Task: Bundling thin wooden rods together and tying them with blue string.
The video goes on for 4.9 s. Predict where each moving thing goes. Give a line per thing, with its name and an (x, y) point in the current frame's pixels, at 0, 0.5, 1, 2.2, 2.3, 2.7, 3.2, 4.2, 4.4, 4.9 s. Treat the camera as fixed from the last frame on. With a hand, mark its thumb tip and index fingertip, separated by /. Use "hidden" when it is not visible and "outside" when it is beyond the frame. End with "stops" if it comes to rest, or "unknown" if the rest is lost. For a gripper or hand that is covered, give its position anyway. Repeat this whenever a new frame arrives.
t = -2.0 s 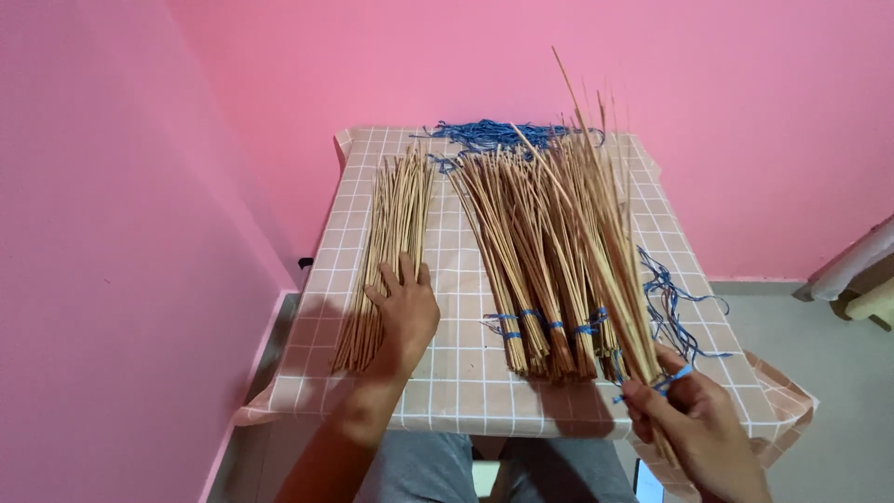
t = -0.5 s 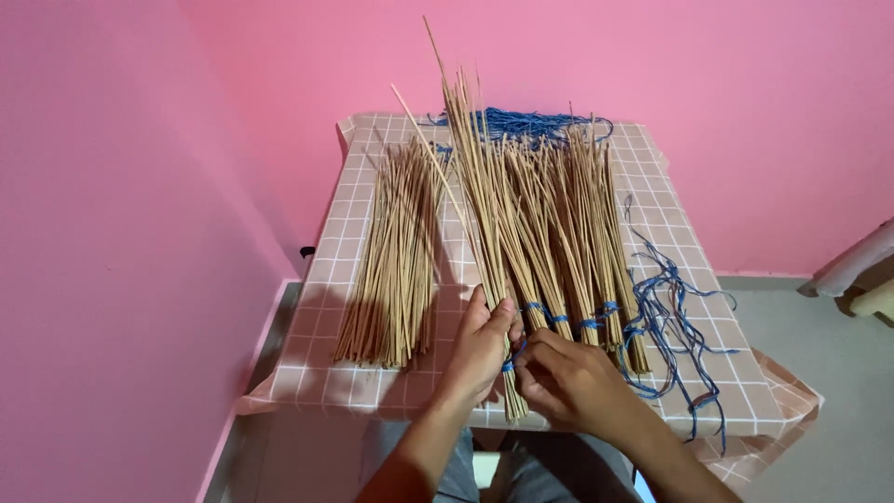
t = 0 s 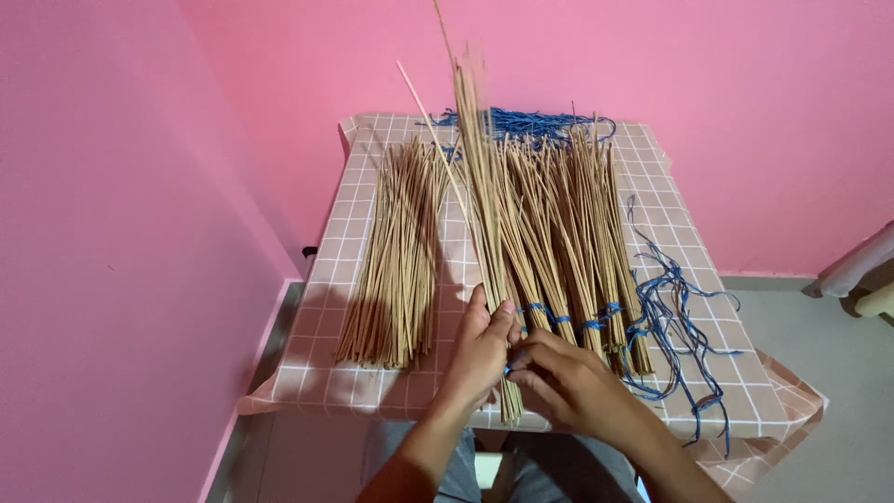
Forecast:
bundle of thin wooden rods: (487, 249) (488, 252) (487, 273) (418, 249) (410, 249) (429, 219) (440, 243) hidden hidden hidden
bundle of thin wooden rods: hidden hidden hidden hidden hidden hidden hidden (526, 266) (506, 245) (454, 252)
blue string: (508, 369) (511, 370) (511, 378) (577, 397) (656, 414) (691, 284) hidden hidden hidden hidden
left hand: (509, 303)/(481, 282) (509, 305)/(483, 282) (507, 309)/(495, 292) (449, 275)/(449, 251) (436, 272)/(442, 250) (437, 282)/(434, 236) (451, 299)/(447, 272) (506, 309)/(506, 295) (507, 306)/(506, 301) (485, 320)/(503, 318)
right hand: (516, 385)/(518, 369) (523, 388)/(522, 364) (523, 396)/(522, 371) (635, 410)/(632, 415) (681, 414)/(674, 412) (704, 267)/(695, 271) (615, 284)/(622, 268) (514, 344)/(514, 330) (507, 340)/(513, 309) (528, 371)/(519, 348)

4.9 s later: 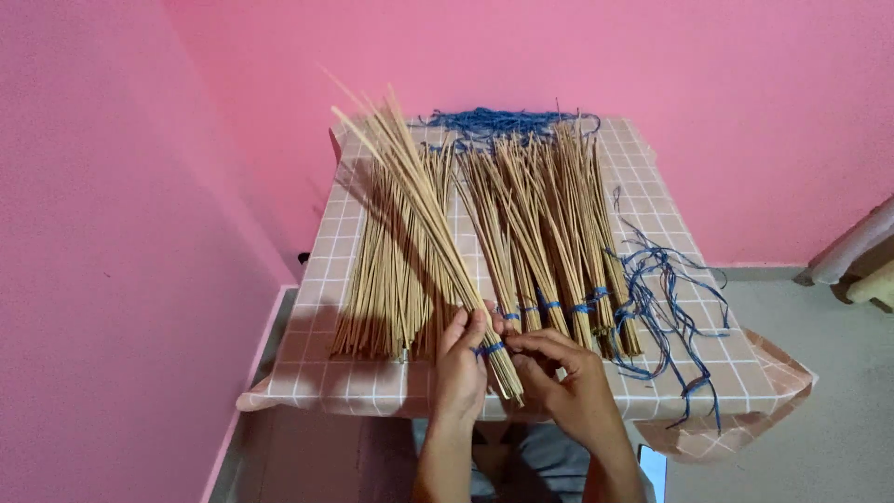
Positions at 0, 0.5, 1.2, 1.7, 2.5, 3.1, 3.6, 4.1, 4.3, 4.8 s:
bundle of thin wooden rods: (444, 249) (468, 261) (413, 272) (441, 222) (457, 232) (463, 234) (431, 252) (410, 233) (405, 244) (407, 243)
blue string: (492, 348) (503, 361) (508, 343) (520, 322) (513, 351) (516, 356) (514, 351) (753, 301) (700, 238) hidden
left hand: (477, 314)/(494, 312) (490, 320)/(508, 312) (478, 316)/(486, 299) (513, 286)/(503, 286) (501, 304)/(516, 299) (502, 309)/(515, 302) (476, 288)/(490, 284) (430, 271)/(433, 269) (414, 278)/(401, 267) (409, 296)/(404, 252)
right hand: (520, 362)/(511, 340) (532, 361)/(516, 341) (527, 386)/(510, 381) (512, 353)/(518, 320) (541, 362)/(538, 345) (535, 357)/(535, 345) (541, 396)/(530, 393) (744, 307)/(725, 321) (699, 245)/(699, 248) (579, 284)/(584, 278)

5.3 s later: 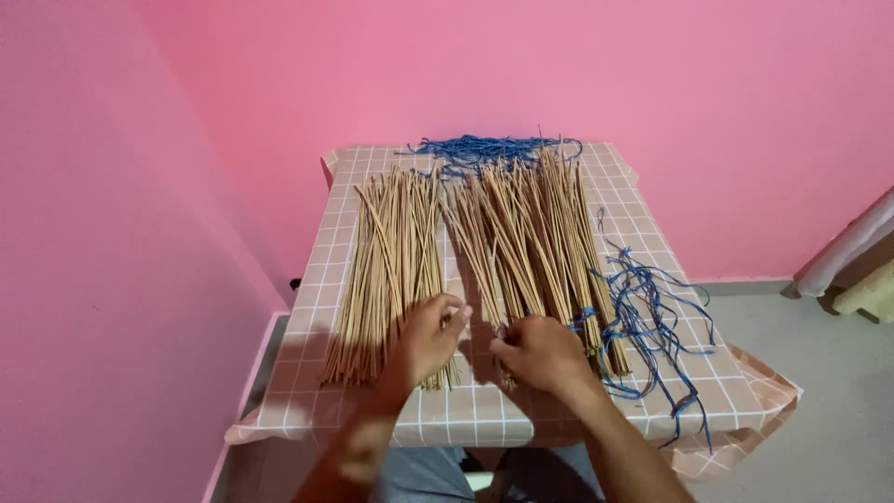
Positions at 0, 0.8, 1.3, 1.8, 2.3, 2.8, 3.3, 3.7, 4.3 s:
bundle of thin wooden rods: (485, 282) (472, 294) (469, 277) (447, 283) (389, 263) (400, 251) (397, 267) (403, 270) hidden
blue string: (500, 363) (501, 413) (489, 425) (497, 406) (498, 396) (736, 402) (641, 283) hidden hidden
left hand: (466, 312)/(459, 303) (490, 326)/(490, 314) (485, 323)/(463, 304) (464, 313)/(476, 301) (423, 300)/(436, 287) (413, 275)/(404, 257) (401, 310)/(398, 270) (410, 310)/(416, 284) (449, 310)/(423, 270)
right hand: (497, 344)/(509, 346) (544, 415)/(537, 401) (504, 430)/(503, 407) (514, 404)/(505, 391) (567, 461)/(548, 458) (740, 390)/(740, 393) (645, 285)/(652, 272) (532, 325)/(546, 302) (540, 317)/(547, 286)

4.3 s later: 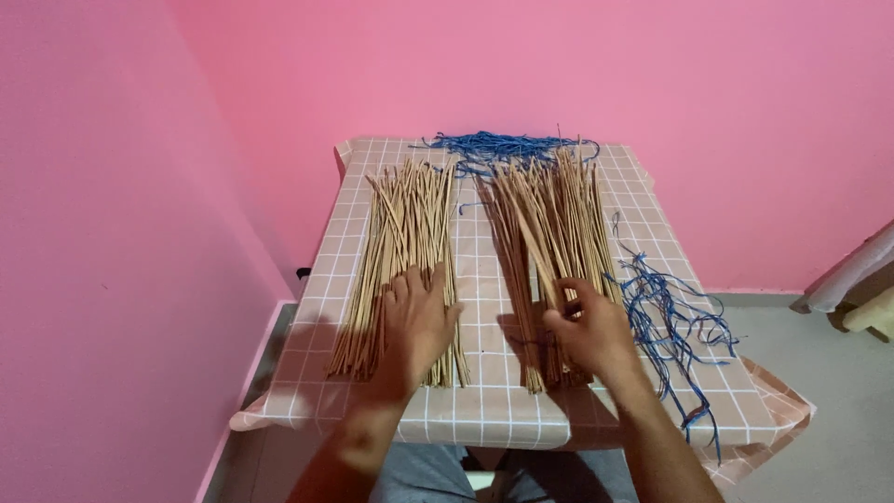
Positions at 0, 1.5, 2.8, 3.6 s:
bundle of thin wooden rods: (541, 265) (537, 273) (477, 270) (476, 278)
left hand: (462, 305)/(438, 264) (497, 312)/(509, 295) (513, 316)/(476, 299) (504, 310)/(490, 289)
right hand: (554, 317)/(562, 286) (547, 380)/(561, 333) (522, 424)/(523, 405) (529, 400)/(533, 389)

